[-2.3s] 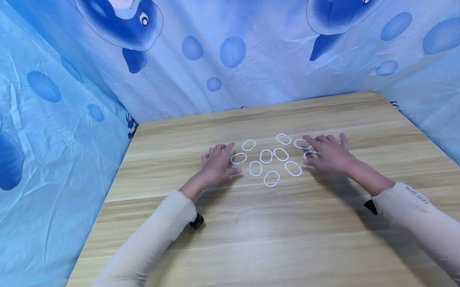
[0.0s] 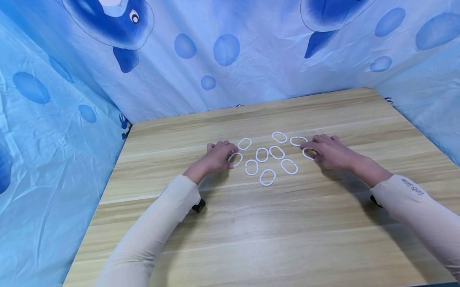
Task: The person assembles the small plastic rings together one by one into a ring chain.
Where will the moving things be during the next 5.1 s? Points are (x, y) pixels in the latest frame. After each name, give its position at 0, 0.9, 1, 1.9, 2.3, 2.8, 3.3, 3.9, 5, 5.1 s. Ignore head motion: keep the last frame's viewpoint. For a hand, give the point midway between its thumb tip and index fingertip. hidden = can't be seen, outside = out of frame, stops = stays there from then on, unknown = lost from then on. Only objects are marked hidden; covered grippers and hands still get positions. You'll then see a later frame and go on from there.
white plastic ring: (235, 159) (231, 160) (231, 160) (233, 159) (235, 158) (241, 156) (244, 155) (249, 154) (254, 152) (257, 153)
white plastic ring: (310, 153) (312, 155) (312, 155) (311, 157) (312, 157) (300, 146) (281, 139) (269, 141) (262, 144) (261, 144)
left hand: (232, 160) (230, 162) (230, 162) (233, 160) (235, 159) (241, 156) (244, 156) (250, 155) (254, 152) (254, 152)
right hand: (307, 152) (305, 155) (304, 155) (307, 159) (306, 157) (296, 146) (276, 140) (265, 138) (256, 142) (256, 142)

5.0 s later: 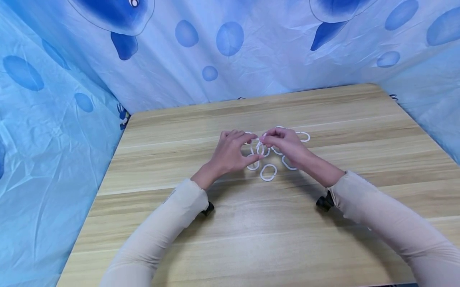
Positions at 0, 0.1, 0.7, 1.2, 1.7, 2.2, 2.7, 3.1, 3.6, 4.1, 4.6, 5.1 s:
white plastic ring: (257, 147) (259, 148) (258, 146) (259, 148) (258, 147) (247, 151) (245, 152) (244, 152) (243, 154) (243, 155) (246, 155) (248, 155)
white plastic ring: (264, 140) (264, 139) (262, 139) (259, 141) (257, 134) (251, 138) (250, 140) (249, 141) (247, 142) (247, 143) (250, 143) (252, 143)
white plastic ring: (302, 137) (302, 137) (302, 137) (302, 137) (302, 137) (302, 137) (302, 137) (302, 137) (300, 136) (300, 131) (297, 124) (289, 126)
left hand: (256, 147) (256, 147) (254, 145) (252, 145) (246, 136) (241, 133) (240, 136) (240, 137) (238, 138) (238, 139) (241, 138) (243, 138)
right hand: (259, 138) (259, 137) (256, 136) (257, 136) (258, 135) (278, 129) (299, 130) (298, 135) (295, 137) (299, 132) (298, 121) (289, 121)

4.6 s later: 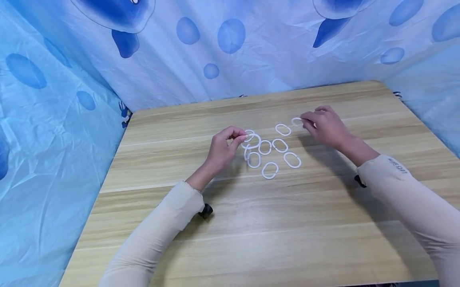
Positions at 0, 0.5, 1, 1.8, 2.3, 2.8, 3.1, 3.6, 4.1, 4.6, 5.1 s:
white plastic ring: (248, 153) (250, 153) (253, 152) (256, 151) (258, 153) (259, 150) (253, 150) (250, 156) stops
white plastic ring: (299, 122) (291, 124) (278, 124) (262, 129) (261, 133) (261, 132) (258, 134) (255, 136) (250, 133) (253, 130) (253, 130)
left hand: (242, 136) (245, 136) (248, 136) (252, 135) (252, 136) (245, 135) (247, 130) (248, 138) (243, 138) stops
right hand: (300, 119) (291, 119) (278, 119) (261, 124) (260, 128) (260, 129) (256, 131) (254, 135) (282, 133) (287, 146) (287, 161)

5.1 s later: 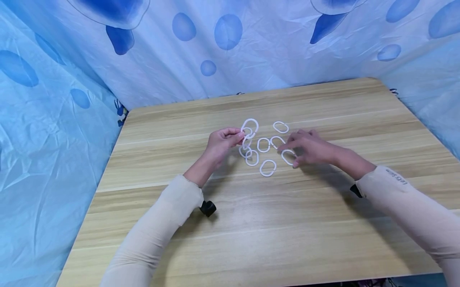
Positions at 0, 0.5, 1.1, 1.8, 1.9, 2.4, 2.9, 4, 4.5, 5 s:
white plastic ring: (246, 151) (246, 151) (246, 152) (246, 152) (245, 152) (246, 151) (247, 151) (248, 149) (263, 148) (264, 146)
white plastic ring: (247, 142) (247, 142) (247, 142) (247, 141) (247, 141) (249, 142) (248, 140) (250, 139) (264, 134) (262, 139)
white plastic ring: (249, 127) (250, 127) (250, 127) (249, 126) (249, 126) (252, 126) (251, 125) (254, 124) (266, 122) (259, 127)
white plastic ring: (290, 157) (290, 157) (293, 155) (291, 158) (289, 156) (283, 136) (273, 131) (266, 124) (265, 120) (261, 124)
left hand: (241, 133) (241, 133) (240, 133) (240, 133) (240, 132) (243, 132) (243, 131) (245, 130) (244, 130) (252, 129)
right hand: (284, 159) (285, 161) (287, 159) (285, 160) (283, 157) (277, 136) (269, 128) (263, 120) (265, 116) (260, 121)

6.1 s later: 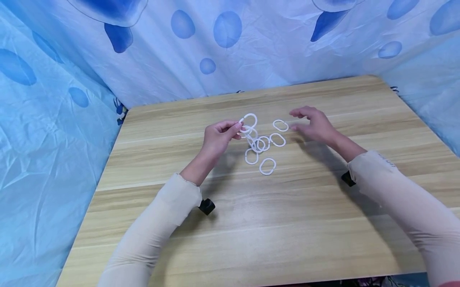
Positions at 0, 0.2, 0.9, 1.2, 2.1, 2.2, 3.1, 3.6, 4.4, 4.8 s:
white plastic ring: (259, 146) (258, 146) (258, 146) (258, 146) (257, 147) (257, 147) (259, 148) (259, 150) (264, 158) (268, 158)
white plastic ring: (253, 143) (253, 143) (253, 144) (253, 145) (252, 145) (252, 145) (255, 145) (258, 146) (256, 153) (260, 155)
white plastic ring: (249, 135) (248, 135) (249, 138) (249, 138) (249, 138) (250, 139) (255, 138) (257, 141) (255, 145) (257, 147)
white plastic ring: (248, 122) (248, 123) (249, 127) (249, 127) (249, 127) (250, 127) (255, 129) (256, 132) (253, 135) (252, 136)
white plastic ring: (280, 125) (280, 125) (280, 125) (280, 126) (285, 126) (282, 123) (271, 110) (252, 118) (254, 123) (252, 127)
left hand: (238, 123) (238, 123) (239, 126) (240, 126) (239, 127) (239, 127) (245, 128) (248, 130) (244, 131) (242, 126)
right hand: (289, 120) (289, 122) (276, 124) (275, 126) (279, 125) (276, 124) (266, 109) (248, 118) (248, 123) (247, 126)

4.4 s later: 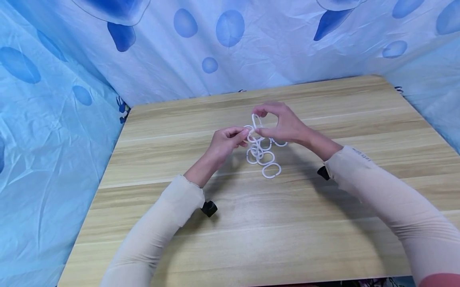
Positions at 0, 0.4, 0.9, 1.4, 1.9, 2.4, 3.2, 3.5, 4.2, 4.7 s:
white plastic ring: (255, 135) (254, 136) (257, 137) (253, 140) (250, 140) (249, 140) (248, 142) stops
white plastic ring: (257, 123) (254, 126) (255, 128) (248, 125) (243, 125) (245, 126) (245, 126) (246, 127) (248, 128) (252, 129)
white plastic ring: (279, 140) (279, 140) (279, 140) (279, 140) (279, 140) (280, 140) (281, 138) (281, 138) (277, 130) (268, 129)
left hand: (246, 130) (244, 126) (248, 127) (239, 127) (234, 127) (236, 126) (237, 127) (237, 127) (239, 128) (242, 129)
right hand: (250, 122) (249, 126) (248, 129) (266, 116) (278, 129) (275, 139) (276, 139) (276, 139) (272, 130) (264, 128)

